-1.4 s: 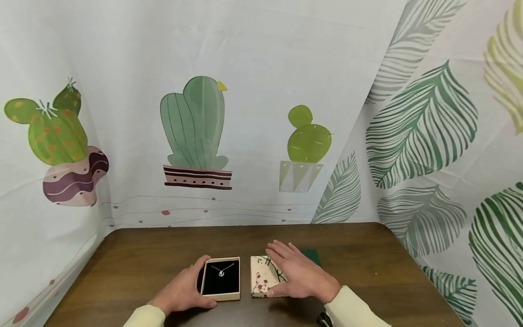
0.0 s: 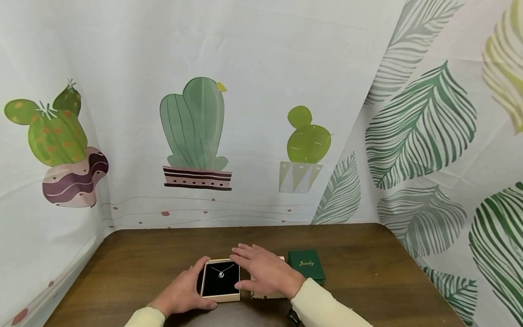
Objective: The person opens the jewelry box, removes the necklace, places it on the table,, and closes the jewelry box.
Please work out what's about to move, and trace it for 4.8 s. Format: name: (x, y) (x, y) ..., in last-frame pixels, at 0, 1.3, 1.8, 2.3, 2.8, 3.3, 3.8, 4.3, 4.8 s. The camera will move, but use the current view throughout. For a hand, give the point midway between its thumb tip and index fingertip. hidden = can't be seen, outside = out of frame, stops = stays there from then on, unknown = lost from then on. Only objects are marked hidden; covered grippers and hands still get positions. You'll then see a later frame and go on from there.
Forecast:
right hand: (234, 272) (224, 289) (227, 286) (226, 281) (227, 278) (226, 277) (224, 275) (223, 271) (224, 267)

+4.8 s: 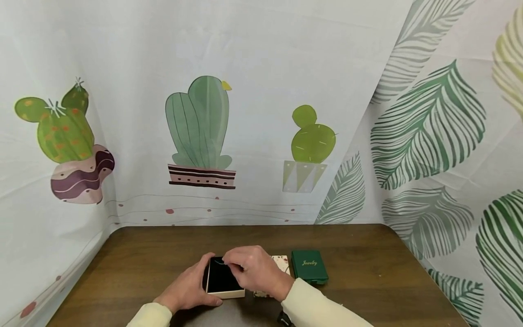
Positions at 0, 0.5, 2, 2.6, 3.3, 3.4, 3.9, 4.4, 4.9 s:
silver pendant necklace: (222, 263) (221, 273) (228, 284) (228, 284) (228, 285) (228, 284) (229, 278) stops
black velvet insert pad: (223, 276) (223, 276) (223, 276) (226, 274) (224, 274) (225, 273) (228, 264) (228, 262) (229, 260)
left hand: (220, 280) (219, 279) (220, 279) (219, 279) (221, 281) (222, 280) (221, 275) (211, 251) (217, 260)
right hand: (227, 265) (230, 284) (241, 261) (241, 262) (241, 260) (241, 258) (246, 251) (245, 248) (246, 245)

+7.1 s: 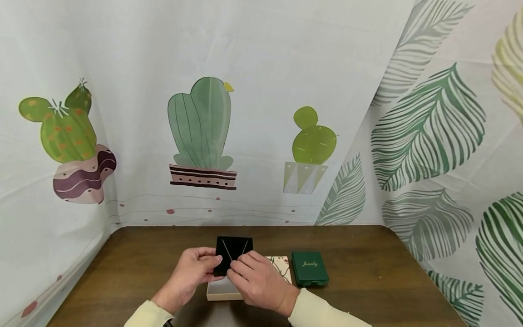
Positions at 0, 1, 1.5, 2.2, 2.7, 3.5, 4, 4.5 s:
silver pendant necklace: (230, 255) (232, 244) (240, 231) (243, 224) (249, 217) (261, 227) (270, 231) (250, 231)
black velvet insert pad: (233, 253) (231, 261) (230, 262) (231, 266) (231, 273) (220, 263) (214, 264) (208, 261)
left hand: (224, 258) (222, 263) (219, 263) (218, 266) (217, 267) (208, 264) (203, 264) (196, 262)
right hand: (230, 276) (236, 244) (243, 224) (248, 207) (264, 187) (269, 195) (260, 206) (258, 217)

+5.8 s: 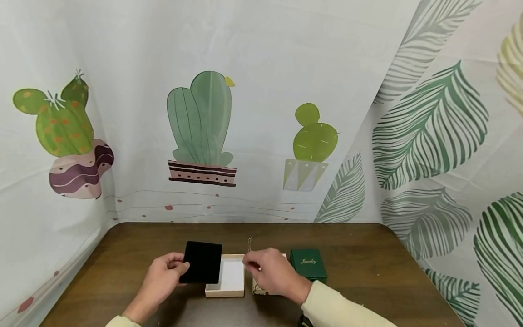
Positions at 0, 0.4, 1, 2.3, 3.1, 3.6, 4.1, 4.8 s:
silver pendant necklace: (249, 247) (249, 261) (249, 268) (245, 300) stops
black velvet insert pad: (202, 263) (204, 264) (205, 265) (219, 265) (227, 266) (232, 260) stops
left hand: (190, 262) (191, 263) (193, 264) (207, 264) (215, 265) (215, 258) (216, 272) (220, 272)
right hand: (245, 267) (245, 293) (247, 313) (240, 274) (234, 270) (239, 265) (242, 262) (243, 267)

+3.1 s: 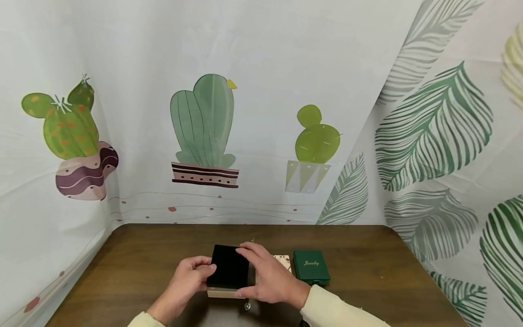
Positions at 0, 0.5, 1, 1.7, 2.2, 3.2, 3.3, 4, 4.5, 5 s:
black velvet insert pad: (230, 267) (235, 262) (237, 260) (238, 263) (234, 268) (231, 271) stops
cream jewelry box base: (225, 292) (225, 292) (225, 283) (226, 286) (225, 289) (229, 288) (229, 289) (229, 283) (230, 278) (231, 275)
right hand: (237, 272) (241, 266) (245, 264) (246, 268) (242, 273) (237, 277) (237, 277) (237, 279) (234, 281) (232, 281)

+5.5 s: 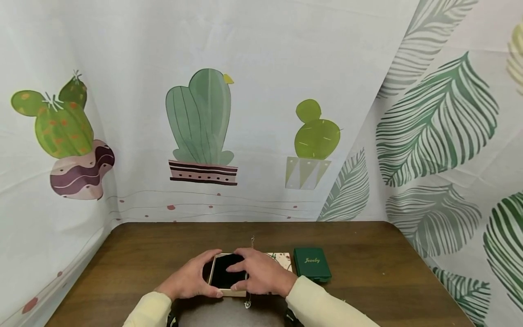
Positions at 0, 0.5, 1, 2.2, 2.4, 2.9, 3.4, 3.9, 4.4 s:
cream floral box lid: (281, 261) (281, 261) (281, 261) (281, 261) (281, 261) (281, 261) (268, 279) (267, 281) (262, 271)
right hand: (230, 281) (231, 282) (234, 280) (236, 278) (242, 275) (266, 276) (276, 278) (275, 275) (272, 270)

